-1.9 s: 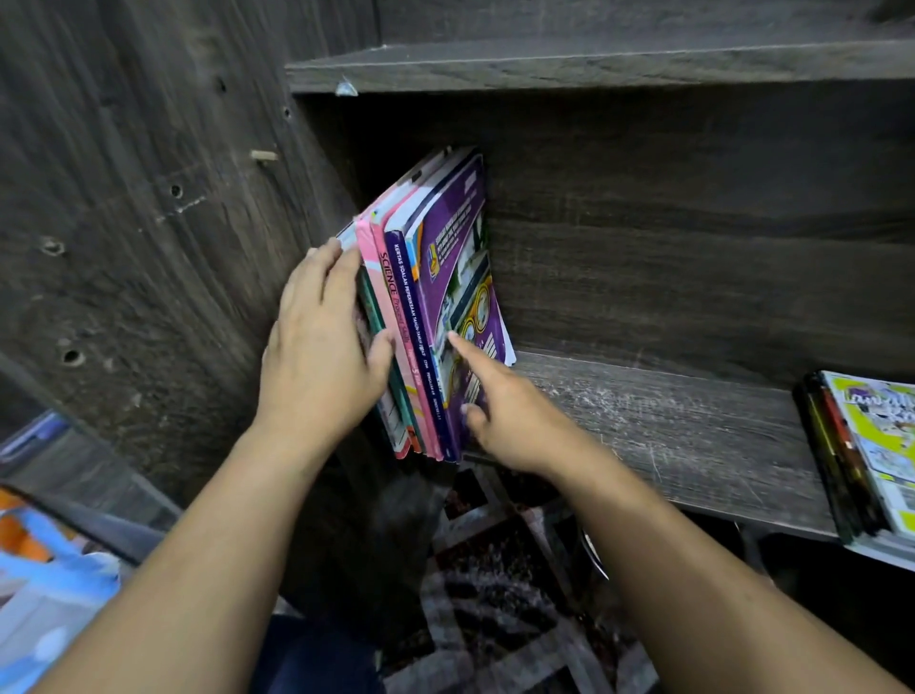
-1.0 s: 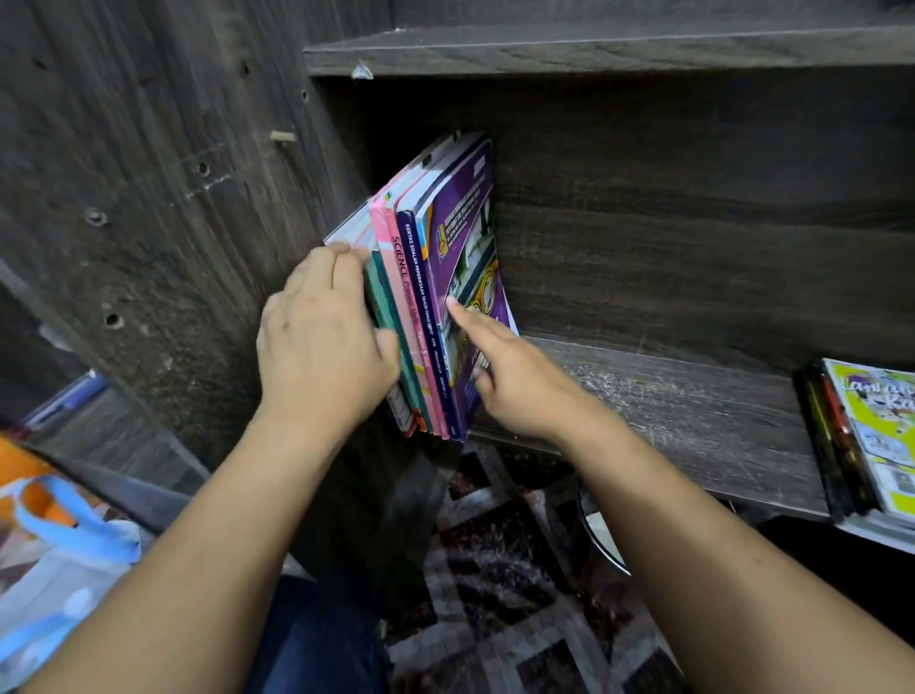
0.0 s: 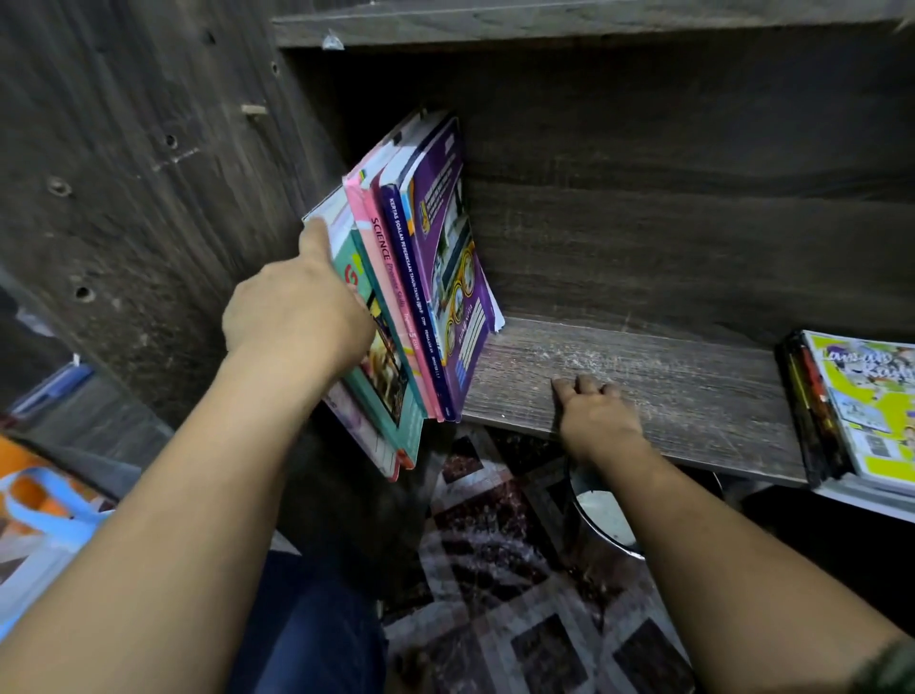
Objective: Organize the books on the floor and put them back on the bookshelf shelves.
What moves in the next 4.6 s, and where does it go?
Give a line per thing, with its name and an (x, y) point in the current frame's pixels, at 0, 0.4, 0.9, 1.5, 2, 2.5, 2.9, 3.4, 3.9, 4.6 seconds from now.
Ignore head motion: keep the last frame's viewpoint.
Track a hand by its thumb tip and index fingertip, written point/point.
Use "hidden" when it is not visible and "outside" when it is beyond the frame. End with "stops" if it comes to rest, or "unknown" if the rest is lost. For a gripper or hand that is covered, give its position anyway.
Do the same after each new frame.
teal OMG workbook bundle: (369, 351) (357, 374) (378, 528) (521, 274) (465, 277) (453, 272) (452, 278) (460, 279) (452, 277) (459, 275)
teal Pendidikan Islam book: hidden hidden hidden hidden hidden (395, 367) (395, 367) (395, 367) (379, 347) (383, 372)
light green workbook bundle: hidden hidden (379, 374) (379, 374) (379, 374) (379, 374) (379, 374) (379, 374) (370, 376) (369, 408)
pink and purple textbook bundle: (429, 265) (429, 265) (429, 265) (429, 265) (429, 265) (380, 248) (375, 257) (396, 262) (351, 203) (351, 203)
left hand: (350, 284)/(312, 211) (343, 310)/(299, 228) (368, 415)/(373, 305) (501, 205)/(488, 102) (417, 233)/(397, 191) (317, 257)/(299, 175) (377, 268)/(303, 173) (350, 239)/(340, 197) (334, 267)/(298, 229) (328, 273)/(289, 247)
right hand: (575, 410)/(561, 374) (573, 421)/(549, 382) (580, 455)/(548, 406) (564, 412)/(566, 341) (436, 408)/(493, 330) (430, 404)/(486, 319) (443, 412)/(480, 316) (450, 405)/(482, 323) (446, 405)/(476, 323) (482, 421)/(489, 343)

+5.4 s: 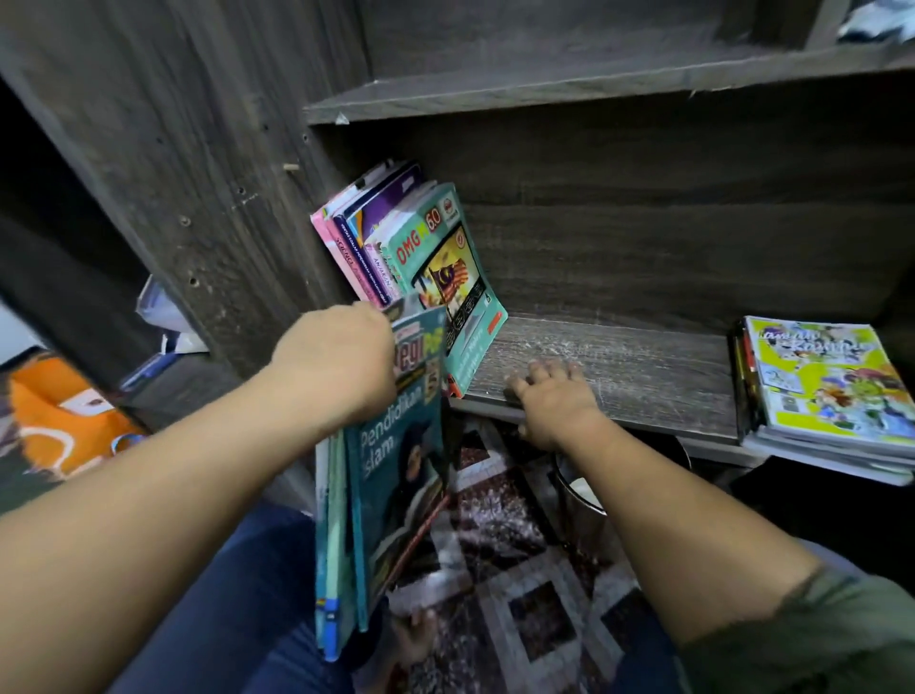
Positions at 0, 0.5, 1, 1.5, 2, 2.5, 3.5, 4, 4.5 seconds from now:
teal OMG workbook bundle: (443, 272) (443, 272) (443, 272) (395, 246) (394, 262) (396, 260) (384, 246) (397, 195) (397, 195)
teal Pendidikan Islam book: (400, 458) (501, 287) (473, 302) (458, 278) (457, 281) (460, 285) (443, 279) (429, 267) (426, 253)
light green workbook bundle: (333, 515) (452, 351) (445, 341) (442, 306) (439, 287) (451, 282) (421, 268) (437, 365) (437, 365)
pink and purple textbook bundle: (357, 236) (357, 236) (357, 236) (358, 229) (360, 232) (352, 224) (346, 222) (339, 217) (339, 217)
left hand: (385, 359)/(357, 330) (469, 222)/(447, 170) (477, 218)/(437, 205) (407, 248)/(317, 230) (421, 297)/(353, 201) (422, 260)/(402, 229) (405, 279)/(355, 242) (424, 261)/(391, 206) (403, 292)/(392, 239)
right hand: (518, 426)/(507, 369) (501, 428)/(522, 347) (446, 401)/(494, 337) (439, 388)/(493, 322) (430, 376)/(472, 318) (437, 382)/(468, 316) (466, 393)/(465, 322) (484, 377)/(490, 349) (485, 338)/(492, 307)

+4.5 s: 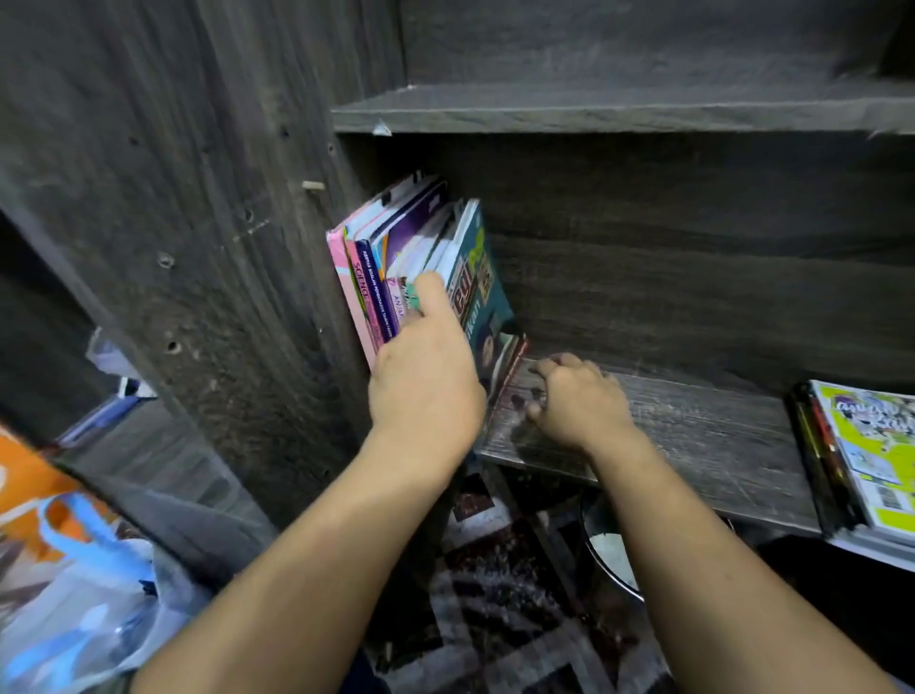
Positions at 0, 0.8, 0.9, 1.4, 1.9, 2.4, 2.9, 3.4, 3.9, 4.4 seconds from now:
teal OMG workbook bundle: (412, 265) (449, 385) (455, 369) (504, 332) (496, 329) (421, 322) (420, 317) (416, 297) hidden hidden
teal Pendidikan Islam book: (483, 308) (384, 503) (373, 501) (420, 363) (441, 321) (405, 341) (400, 322) (403, 325) hidden hidden
light green workbook bundle: (443, 250) (480, 384) (485, 383) (535, 379) (513, 366) (469, 322) (472, 322) (464, 346) stops
left hand: (445, 351)/(435, 284) (359, 414)/(376, 314) (354, 413)/(365, 308) (381, 288)/(382, 216) (425, 281)/(365, 228) (400, 344)/(356, 292) (423, 352)/(364, 304) (503, 421)/(480, 378) outside outside
right hand: (526, 398)/(532, 360) (425, 286)/(422, 272) (435, 286)/(456, 273) (517, 316)/(542, 279) (492, 321)/(508, 252) (465, 454)/(486, 366) (462, 452)/(483, 360) (567, 442)/(571, 390) outside outside

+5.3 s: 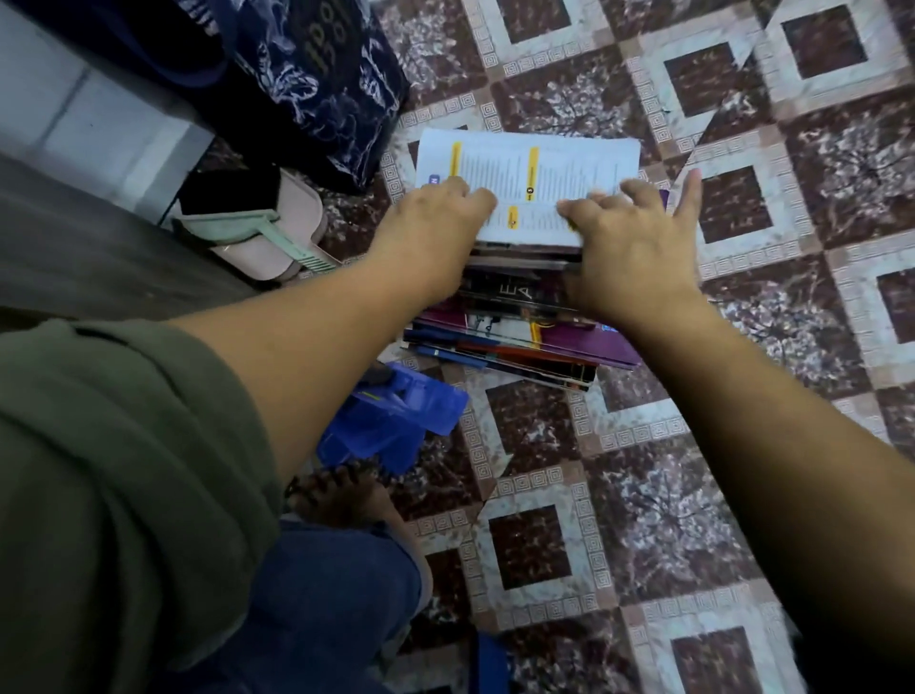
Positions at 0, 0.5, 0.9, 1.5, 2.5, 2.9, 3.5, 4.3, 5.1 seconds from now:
white books with yellow markings: (526, 193) (526, 187) (532, 206) (415, 459) outside outside outside outside outside
book stack with lilac and green novel: (515, 291) (515, 291) (515, 291) (515, 291) (515, 291) (515, 291) (515, 291) (515, 291) (530, 231)
left hand: (437, 253)/(476, 196) (447, 246)/(482, 197) (452, 206)/(468, 151) (346, 486)/(381, 398) unknown
right hand: (572, 256)/(575, 203) (564, 256)/(552, 199) (580, 229)/(578, 182) (436, 481)/(428, 418) unknown

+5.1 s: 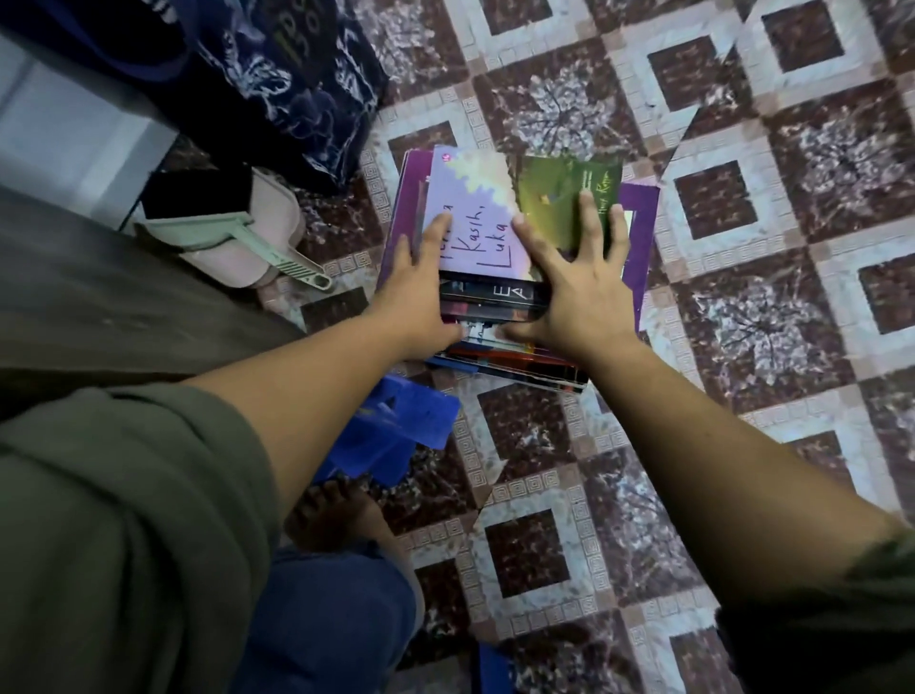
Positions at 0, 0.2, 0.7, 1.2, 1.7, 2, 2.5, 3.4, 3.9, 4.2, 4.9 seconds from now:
book stack with lilac and green novel: (518, 229) (513, 234) (508, 240) (512, 230) (518, 219) (535, 245) (537, 311) hidden hidden hidden hidden
left hand: (462, 335)/(451, 213) (470, 337)/(448, 207) (441, 332)/(434, 213) (447, 304)/(472, 221) (458, 232)/(465, 159) (483, 286)/(510, 191) (470, 327)/(505, 242) unknown
right hand: (499, 329)/(522, 212) (504, 339)/(515, 236) (509, 364)/(516, 240) (505, 334)/(518, 225) (533, 242)/(545, 188) (545, 292)/(564, 212) (531, 359)/(568, 287) unknown

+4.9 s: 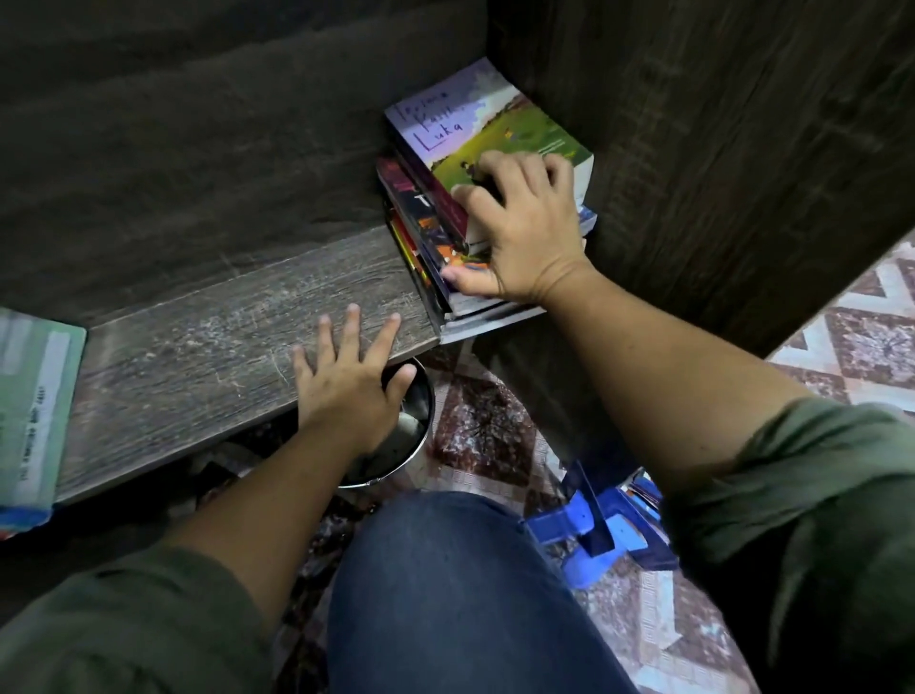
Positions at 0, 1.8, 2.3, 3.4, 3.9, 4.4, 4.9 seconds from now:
book stack with purple notebook: hidden (792, 463) (845, 484) (371, 391) (111, 361) (236, 338) (257, 362)
left hand: (411, 361)/(392, 309) (649, 454)/(642, 444) (732, 446)/(776, 420) (245, 382)/(191, 311) (62, 456)/(35, 400) (237, 448)/(194, 385) (444, 388)/(413, 342)
right hand: (438, 253)/(470, 188) (751, 503)/(757, 470) (817, 500)/(811, 475) (484, 388)/(476, 312) (225, 325)/(196, 303) (336, 397)/(289, 331) (503, 420)/(496, 403)

